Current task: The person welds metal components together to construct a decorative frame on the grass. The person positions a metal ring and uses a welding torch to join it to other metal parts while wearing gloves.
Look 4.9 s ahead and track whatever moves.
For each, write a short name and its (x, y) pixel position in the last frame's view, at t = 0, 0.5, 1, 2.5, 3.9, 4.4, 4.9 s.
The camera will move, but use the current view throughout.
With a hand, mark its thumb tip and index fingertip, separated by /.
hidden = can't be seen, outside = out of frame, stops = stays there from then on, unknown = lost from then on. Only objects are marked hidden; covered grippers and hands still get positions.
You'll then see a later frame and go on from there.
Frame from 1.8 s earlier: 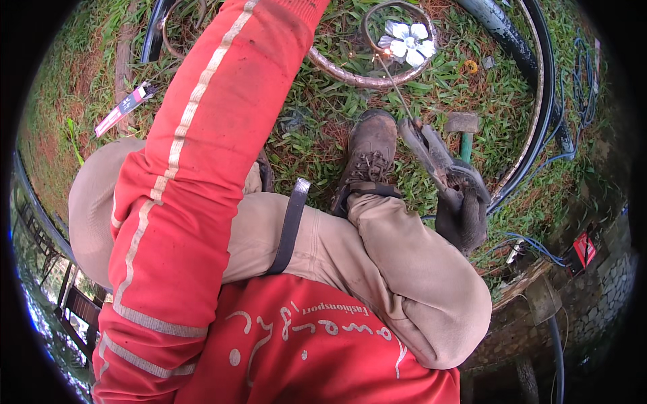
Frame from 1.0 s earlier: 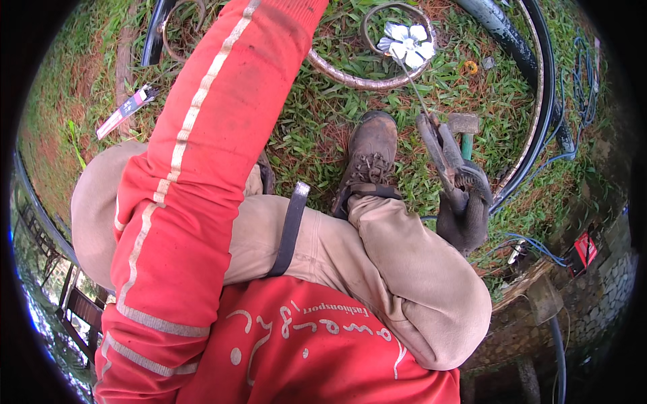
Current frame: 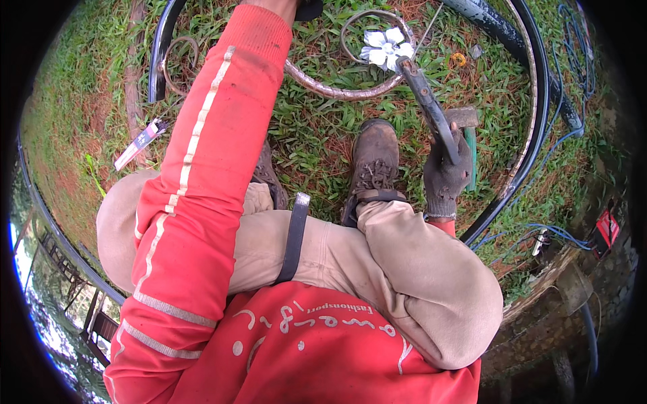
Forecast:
welding electrode holder: (430, 107) (428, 109) (432, 111) (439, 127) stops
right hand: (441, 143)/(454, 122) (440, 143)/(452, 122) (439, 141)/(453, 123) (498, 116)/(507, 100) outside unknown

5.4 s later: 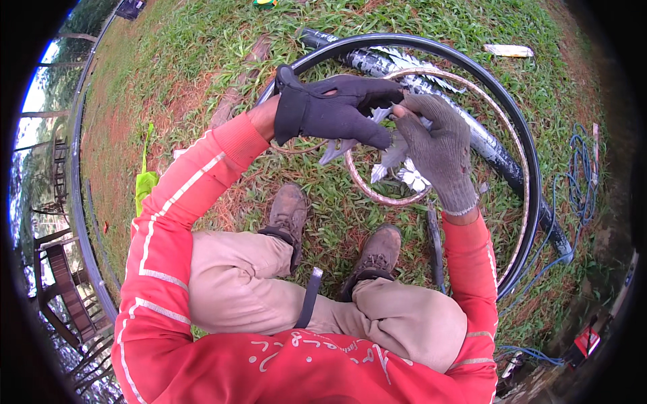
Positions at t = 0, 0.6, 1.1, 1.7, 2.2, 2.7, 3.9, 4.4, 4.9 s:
silver metal leaf: (342, 147) (295, 149) (346, 82) (386, 102) (349, 108) (348, 124) (340, 129) stops
silver metal leaf: (389, 160) (281, 173) (358, 75) (416, 119) (367, 124) (361, 120) (361, 130) stops
left hand: (387, 135)/(407, 99) (297, 121)/(313, 133) (343, 94)/(343, 86) (387, 104)/(400, 99) (328, 98)/(325, 94) (344, 121)/(344, 127) (346, 122)/(339, 139) (346, 126)/(339, 139) (346, 133)/(347, 137)
right hand: (398, 115)/(404, 104) (312, 107)/(316, 103) (367, 80)/(377, 78) (412, 112)/(420, 112) (359, 130)/(372, 134) (356, 131)/(361, 132) (354, 145)/(360, 132) (356, 145)/(360, 134) (358, 147)/(362, 138)

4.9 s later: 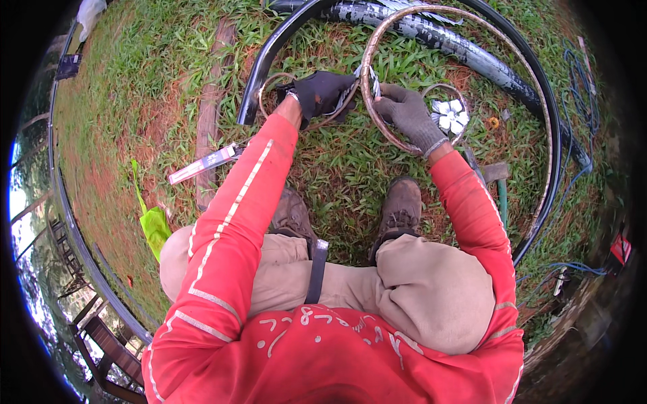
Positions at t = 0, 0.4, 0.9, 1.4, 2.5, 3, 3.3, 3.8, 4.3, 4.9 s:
welding electrode holder: (472, 164) (472, 164) (472, 164) (472, 164) (472, 164) (472, 164) (472, 164) (477, 175) (526, 145) (451, 114)
silver metal leaf: (375, 85) (376, 85) (375, 82) (376, 93) (368, 74) (358, 75) (366, 75) (368, 75) (363, 78) (361, 77)
left hand: (356, 91)/(358, 96) (353, 93)/(365, 87) (354, 90)/(363, 84) (381, 72)/(351, 95) (385, 84)/(356, 90) (369, 86)/(346, 93) (382, 90)/(355, 98) (380, 89)/(356, 94) (376, 95)/(351, 97) (372, 94)/(349, 96)
right hand: (377, 102)/(375, 92) (377, 103)/(375, 92) (376, 96)/(375, 88) (378, 89)/(377, 91) (363, 45)/(380, 81) (544, 117)/(531, 103) (532, 231)/(531, 230) (472, 198)/(488, 184) (503, 191)/(510, 174) (443, 162)/(447, 139)

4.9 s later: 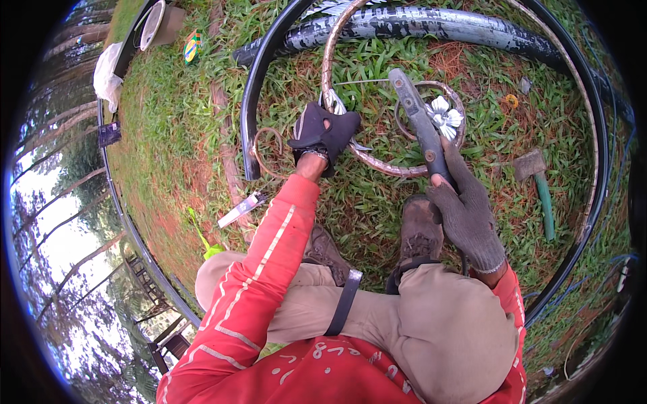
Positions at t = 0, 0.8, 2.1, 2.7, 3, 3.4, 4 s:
left hand: (353, 118)/(334, 126) (350, 116)/(332, 128) (353, 116)/(331, 126) (353, 121)/(333, 126) (352, 118)/(332, 127) (353, 118)/(335, 129) (349, 116)/(341, 111)

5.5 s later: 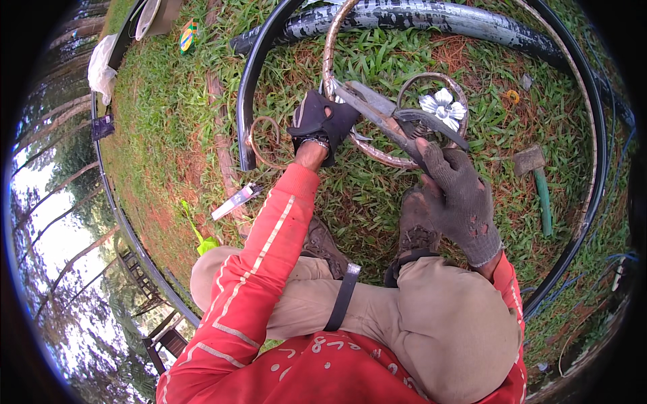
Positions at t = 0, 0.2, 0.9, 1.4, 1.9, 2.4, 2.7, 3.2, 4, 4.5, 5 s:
welding electrode holder: (392, 123) (419, 116) (412, 115) (410, 117) (400, 128) (411, 115) (408, 117) (408, 118) (408, 117) (406, 119) (421, 109)
right hand: (432, 183)/(430, 139) (433, 177)/(441, 133) (434, 174)/(441, 131) (431, 173)/(438, 130) (429, 185)/(424, 143) (433, 177)/(441, 133) (429, 177)/(437, 135) (429, 177)/(437, 135) (430, 176)/(438, 133) (428, 175)/(437, 133) (437, 174)/(450, 130)

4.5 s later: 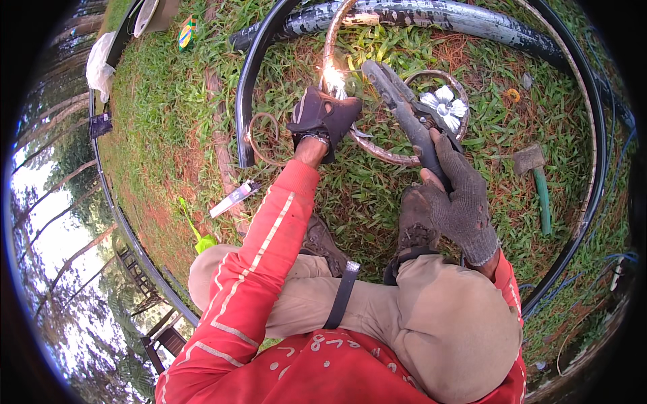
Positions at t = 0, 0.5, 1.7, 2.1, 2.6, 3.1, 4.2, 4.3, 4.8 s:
welding electrode holder: (404, 115) (419, 106) (451, 184) (440, 175) (436, 174) stops
silver metal leaf: (339, 89) (341, 88) (359, 109) (365, 110) (365, 111) hidden (365, 111) (366, 111) hidden
left hand: (352, 105)/(332, 113) (351, 100)/(336, 113) (353, 95)/(338, 99) (359, 90)/(344, 94) (363, 87)/(348, 91) (362, 89)/(346, 94) stops
right hand: (427, 172)/(435, 129) (435, 171)/(449, 127) (474, 232)/(473, 200) (469, 229)/(463, 198) (465, 228)/(462, 194) stops

